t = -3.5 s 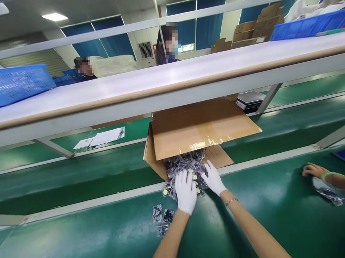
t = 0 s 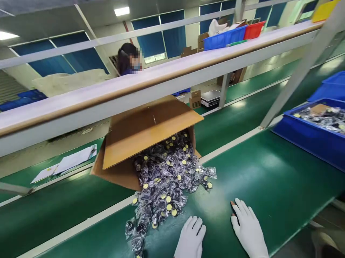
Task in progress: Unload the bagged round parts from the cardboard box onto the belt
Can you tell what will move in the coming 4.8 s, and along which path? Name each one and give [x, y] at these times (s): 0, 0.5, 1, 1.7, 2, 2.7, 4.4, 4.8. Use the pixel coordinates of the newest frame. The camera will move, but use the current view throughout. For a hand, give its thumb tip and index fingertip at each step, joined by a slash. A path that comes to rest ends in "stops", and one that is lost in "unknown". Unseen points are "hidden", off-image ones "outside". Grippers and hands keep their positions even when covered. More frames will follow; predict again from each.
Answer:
bagged round part: [210, 173] [210, 173] [210, 173] [208, 172] [212, 173] [209, 173] hidden [259, 158]
bagged round part: [208, 185] [208, 185] [208, 185] [208, 185] [208, 185] [205, 190] hidden [220, 175]
bagged round part: hidden hidden hidden hidden hidden hidden [208, 190] [203, 178]
right hand: [233, 214]/[231, 203] [234, 213]/[228, 199] [235, 213]/[230, 201] [205, 180]/[203, 175] [215, 178]/[219, 179] [216, 190]/[217, 193] unknown

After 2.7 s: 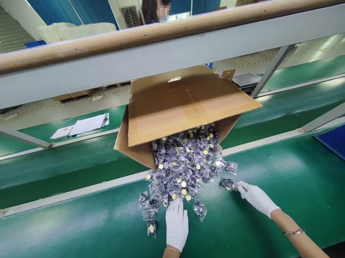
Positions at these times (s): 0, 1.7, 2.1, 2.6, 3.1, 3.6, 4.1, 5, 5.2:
bagged round part: [231, 168] hidden [306, 167] hidden hidden hidden hidden hidden hidden
bagged round part: [227, 185] hidden [299, 190] stops
bagged round part: hidden [226, 184] [224, 172] [276, 170] [276, 170] [276, 170] [276, 170] hidden hidden
bagged round part: hidden hidden hidden hidden [247, 169] [292, 167] hidden hidden hidden
bagged round part: hidden hidden hidden hidden [212, 177] [206, 174] [250, 167] [288, 157] [288, 157]
bagged round part: [200, 209] [200, 209] [200, 209] [200, 209] [200, 209] [200, 209] [200, 209] [204, 202] [230, 198]

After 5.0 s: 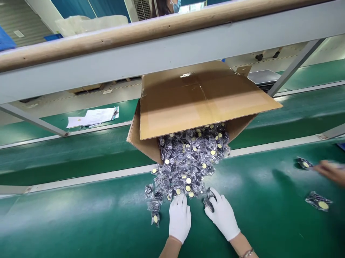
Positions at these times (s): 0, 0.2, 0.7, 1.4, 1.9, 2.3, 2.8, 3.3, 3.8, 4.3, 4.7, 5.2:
bagged round part: [208, 201] [235, 199] [275, 184] [275, 184] hidden hidden hidden hidden hidden hidden hidden hidden
bagged round part: hidden hidden hidden hidden [212, 177] [264, 180] [315, 168] hidden hidden hidden hidden hidden
bagged round part: hidden hidden hidden hidden hidden [218, 170] [209, 176] [288, 170] hidden hidden hidden hidden
bagged round part: hidden hidden hidden hidden hidden hidden hidden hidden [219, 165] [257, 164] [298, 164] hidden
right hand: [209, 204]/[208, 201] [235, 200]/[235, 196] [204, 173]/[206, 174] [213, 174]/[214, 176] [211, 183]/[208, 176] [250, 186]/[251, 187] [207, 179]/[207, 174] [239, 162]/[241, 155] [220, 157]/[217, 158] unknown

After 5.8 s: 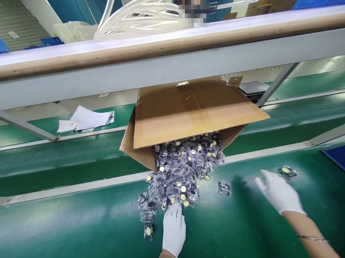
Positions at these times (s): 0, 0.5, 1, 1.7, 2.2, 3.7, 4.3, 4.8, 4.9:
bagged round part: [224, 188] [212, 182] [280, 164] hidden hidden hidden hidden hidden hidden
bagged round part: hidden hidden [209, 172] [253, 179] [283, 170] hidden hidden hidden hidden
bagged round part: hidden hidden hidden hidden hidden [213, 185] [279, 179] hidden hidden
bagged round part: hidden hidden hidden hidden hidden hidden [206, 172] [270, 166] [280, 161]
right hand: [253, 177]/[258, 171] [212, 181]/[211, 179] [218, 175]/[220, 168] [245, 179]/[242, 179] [195, 165]/[194, 155] [216, 186]/[215, 183] [202, 169]/[205, 167] [255, 173]/[257, 168] [221, 176]/[218, 170]

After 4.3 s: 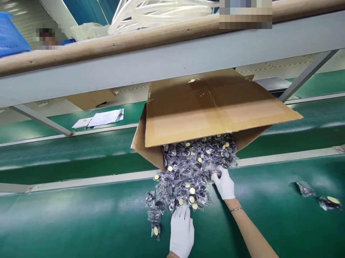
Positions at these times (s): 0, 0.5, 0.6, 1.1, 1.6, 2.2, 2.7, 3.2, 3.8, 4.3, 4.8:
bagged round part: [217, 174] [293, 172] [307, 167] hidden hidden hidden hidden hidden hidden hidden hidden
bagged round part: hidden hidden hidden [210, 202] [248, 194] [303, 183] hidden hidden hidden hidden hidden
bagged round part: hidden hidden hidden hidden [206, 191] [204, 186] [284, 179] [283, 175] hidden hidden hidden
bagged round part: hidden hidden hidden hidden hidden hidden hidden hidden [280, 179] [296, 197] hidden
bagged round part: hidden hidden hidden hidden hidden hidden hidden hidden hidden [204, 171] [292, 175]
right hand: [212, 170]/[214, 168] [274, 179]/[275, 173] [233, 180]/[229, 173] [209, 202]/[209, 196] unknown

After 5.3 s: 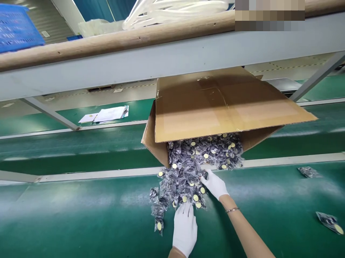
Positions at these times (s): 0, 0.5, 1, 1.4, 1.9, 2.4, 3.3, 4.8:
bagged round part: [204, 175] [278, 189] [302, 190] hidden hidden hidden hidden hidden
bagged round part: hidden hidden [207, 177] [229, 188] [295, 190] hidden hidden hidden
bagged round part: hidden hidden hidden hidden [202, 170] [275, 182] hidden hidden
bagged round part: hidden hidden hidden hidden hidden [199, 202] [254, 198] [311, 205]
right hand: [205, 176]/[206, 172] [272, 189]/[278, 188] [206, 180]/[207, 174] [228, 188]/[232, 187] [201, 171]/[202, 165] [261, 181]/[267, 174] [248, 203]/[250, 199] [215, 185]/[218, 181]

